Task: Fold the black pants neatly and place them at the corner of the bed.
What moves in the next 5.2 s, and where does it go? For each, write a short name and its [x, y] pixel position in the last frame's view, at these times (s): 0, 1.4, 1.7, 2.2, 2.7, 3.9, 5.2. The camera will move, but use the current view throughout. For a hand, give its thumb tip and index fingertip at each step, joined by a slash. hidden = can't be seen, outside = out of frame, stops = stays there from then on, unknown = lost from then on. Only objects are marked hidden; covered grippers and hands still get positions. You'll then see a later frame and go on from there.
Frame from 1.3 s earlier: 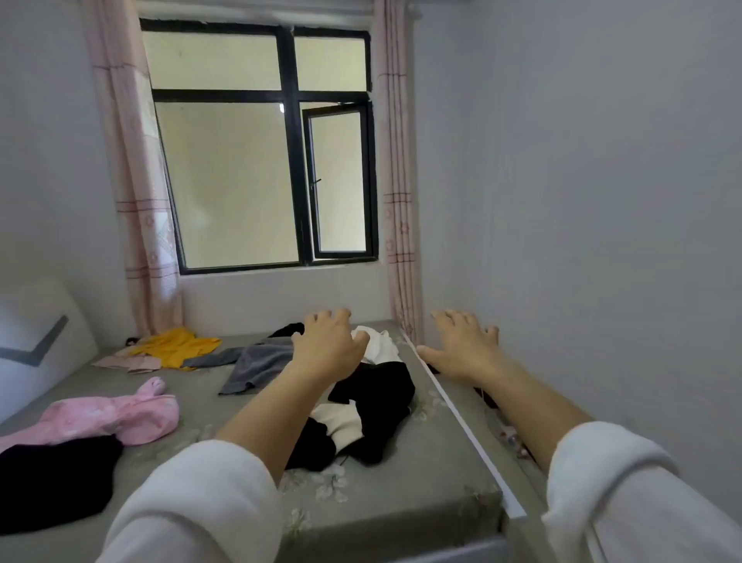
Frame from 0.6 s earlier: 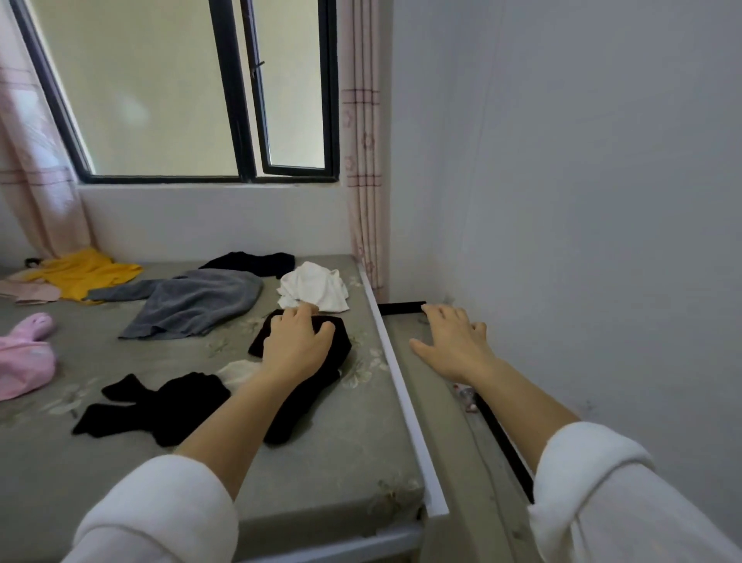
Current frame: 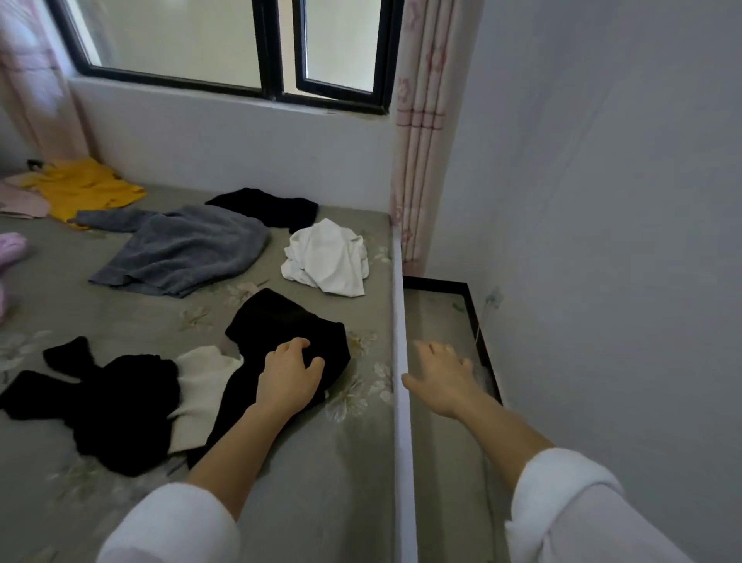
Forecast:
black hoodie with cream hood: [249, 374] [277, 361] [286, 358] [316, 359] [313, 336] [332, 285] [289, 241]
left hand: [318, 353]/[304, 337] [269, 381]/[223, 382] [270, 376]/[267, 375] [264, 397]/[245, 405] [275, 397]/[286, 399] [357, 336]/[327, 337] [195, 231]/[183, 235]
right hand: [403, 370]/[414, 338] [300, 339]/[269, 322] [323, 330]/[312, 336] [306, 332]/[287, 324] [295, 285]/[301, 288] [298, 202]/[297, 210] [273, 165]/[270, 155]

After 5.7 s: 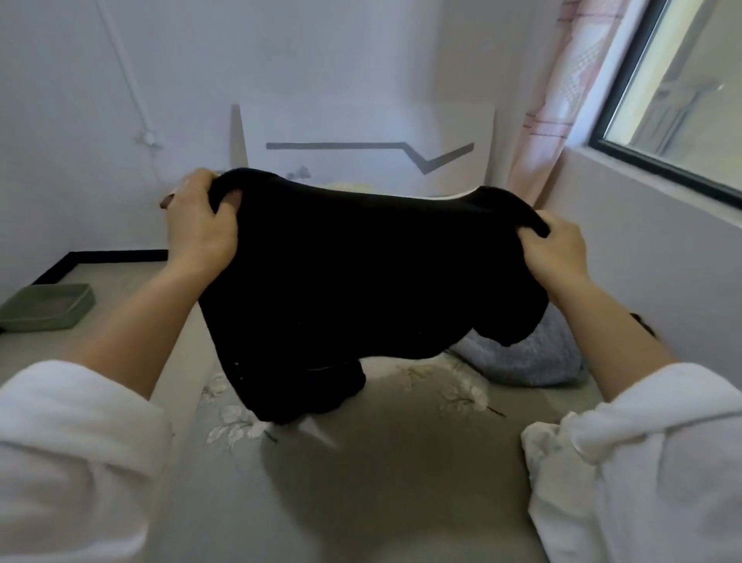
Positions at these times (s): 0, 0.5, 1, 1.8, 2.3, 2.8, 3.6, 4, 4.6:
black hoodie with cream hood: [371, 279] [370, 426] [386, 506] [385, 505] [381, 490] [367, 476] [371, 464] [373, 466] [375, 489]
left hand: [230, 190]/[227, 190] [280, 503]/[255, 515] outside [349, 493]/[350, 480] [375, 503]/[381, 486] [319, 390]/[317, 379] [314, 366]/[310, 364] [314, 368]/[308, 356] [314, 498]/[290, 478]
right hand: [525, 224]/[510, 229] [498, 477]/[506, 455] outside [444, 499]/[442, 513] [411, 497]/[403, 485] [397, 392]/[398, 379] [416, 373]/[426, 373] [436, 377]/[442, 366] [387, 510]/[394, 466]

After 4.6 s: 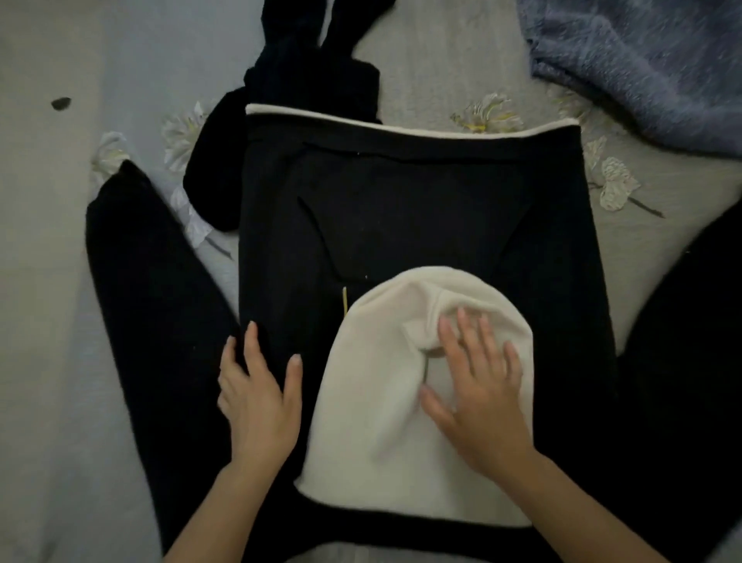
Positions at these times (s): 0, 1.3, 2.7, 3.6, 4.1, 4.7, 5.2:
black hoodie with cream hood: [417, 302] [417, 302] [469, 365] [397, 378] [415, 362] [405, 363] [397, 377]
left hand: [294, 356]/[249, 324] [341, 539]/[326, 484] outside/[682, 515] outside/[579, 552] [423, 325]/[371, 294] [396, 347]/[393, 299] [261, 411]/[238, 367]
right hand: [424, 386]/[444, 316] [479, 533]/[468, 489] outside [544, 419]/[542, 364] [495, 487]/[526, 415] [462, 427]/[474, 378] [358, 451]/[350, 390]

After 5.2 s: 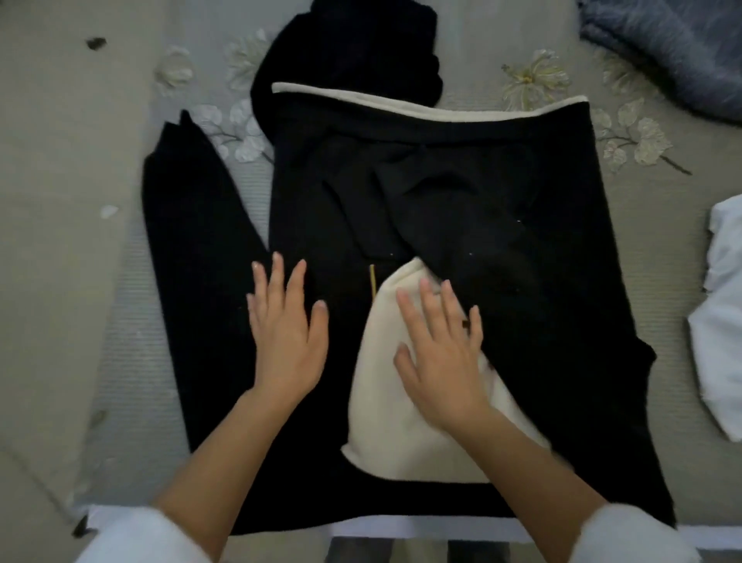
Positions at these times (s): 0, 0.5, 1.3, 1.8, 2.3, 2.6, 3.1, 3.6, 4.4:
black hoodie with cream hood: [446, 279] [424, 277] [386, 292] [406, 301] [392, 304] [419, 303] [419, 313] [437, 319] [470, 367]
left hand: [317, 298]/[299, 258] [203, 298]/[187, 297] [37, 345]/[19, 342] [318, 411]/[331, 349] [334, 426]/[322, 345] [407, 424]/[391, 362] [363, 405]/[334, 345] [406, 486]/[390, 406] [378, 522]/[390, 502]
right hand: [402, 346]/[401, 287] [322, 369]/[312, 320] [301, 381]/[289, 326] [396, 310]/[399, 308] [449, 215]/[457, 184] [509, 284]/[588, 244] [433, 315]/[456, 256] [552, 534]/[574, 446] [618, 541]/[583, 503]

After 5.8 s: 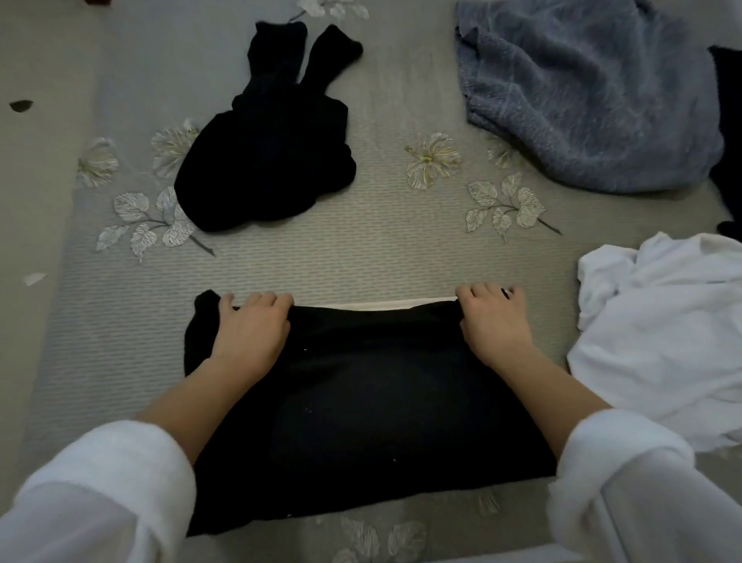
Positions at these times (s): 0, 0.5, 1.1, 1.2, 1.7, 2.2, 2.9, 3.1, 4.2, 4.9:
black hoodie with cream hood: [371, 406] [371, 395] [371, 395] [371, 395] [371, 395] [369, 406] [447, 465] [605, 544] outside outside
left hand: [278, 315]/[283, 307] [352, 399]/[337, 349] [349, 360]/[328, 315] [345, 357]/[321, 313] [371, 439]/[335, 380] [240, 409]/[175, 385] [317, 444]/[311, 442] [452, 458]/[442, 455] outside outside
right hand: [470, 314]/[460, 292] [407, 388]/[420, 337] [411, 343]/[425, 302] [420, 343]/[438, 303] [404, 425]/[412, 374] [489, 370]/[514, 360] [573, 459]/[594, 467] [741, 559]/outside outside outside

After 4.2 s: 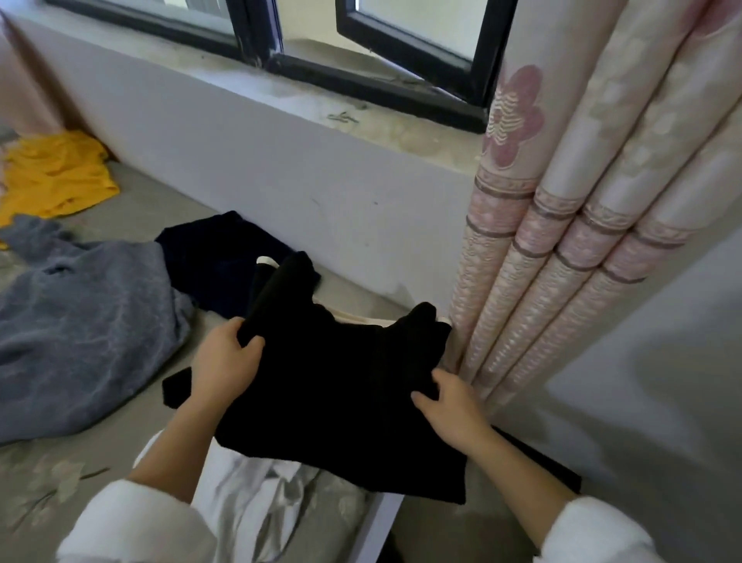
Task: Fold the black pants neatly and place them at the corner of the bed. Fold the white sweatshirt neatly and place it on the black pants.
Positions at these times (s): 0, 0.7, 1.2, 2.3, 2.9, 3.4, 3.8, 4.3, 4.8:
black hoodie with cream hood: [342, 389] [362, 327] [360, 334] [376, 332] stops
white sweatshirt: [255, 499] [255, 499] [255, 499] [255, 499] [240, 446] [187, 544] outside outside outside
left hand: [257, 336]/[258, 342] [302, 278]/[292, 258] [329, 331]/[309, 316] [269, 368]/[250, 349] [226, 474]/[226, 460] outside outside outside outside
right hand: [413, 389]/[419, 394] [432, 354]/[439, 348] [375, 388]/[407, 346] [313, 377]/[313, 346] [299, 428]/[302, 425] [255, 479]/[251, 481] outside [190, 541]/[197, 510] [272, 499]/[272, 493]

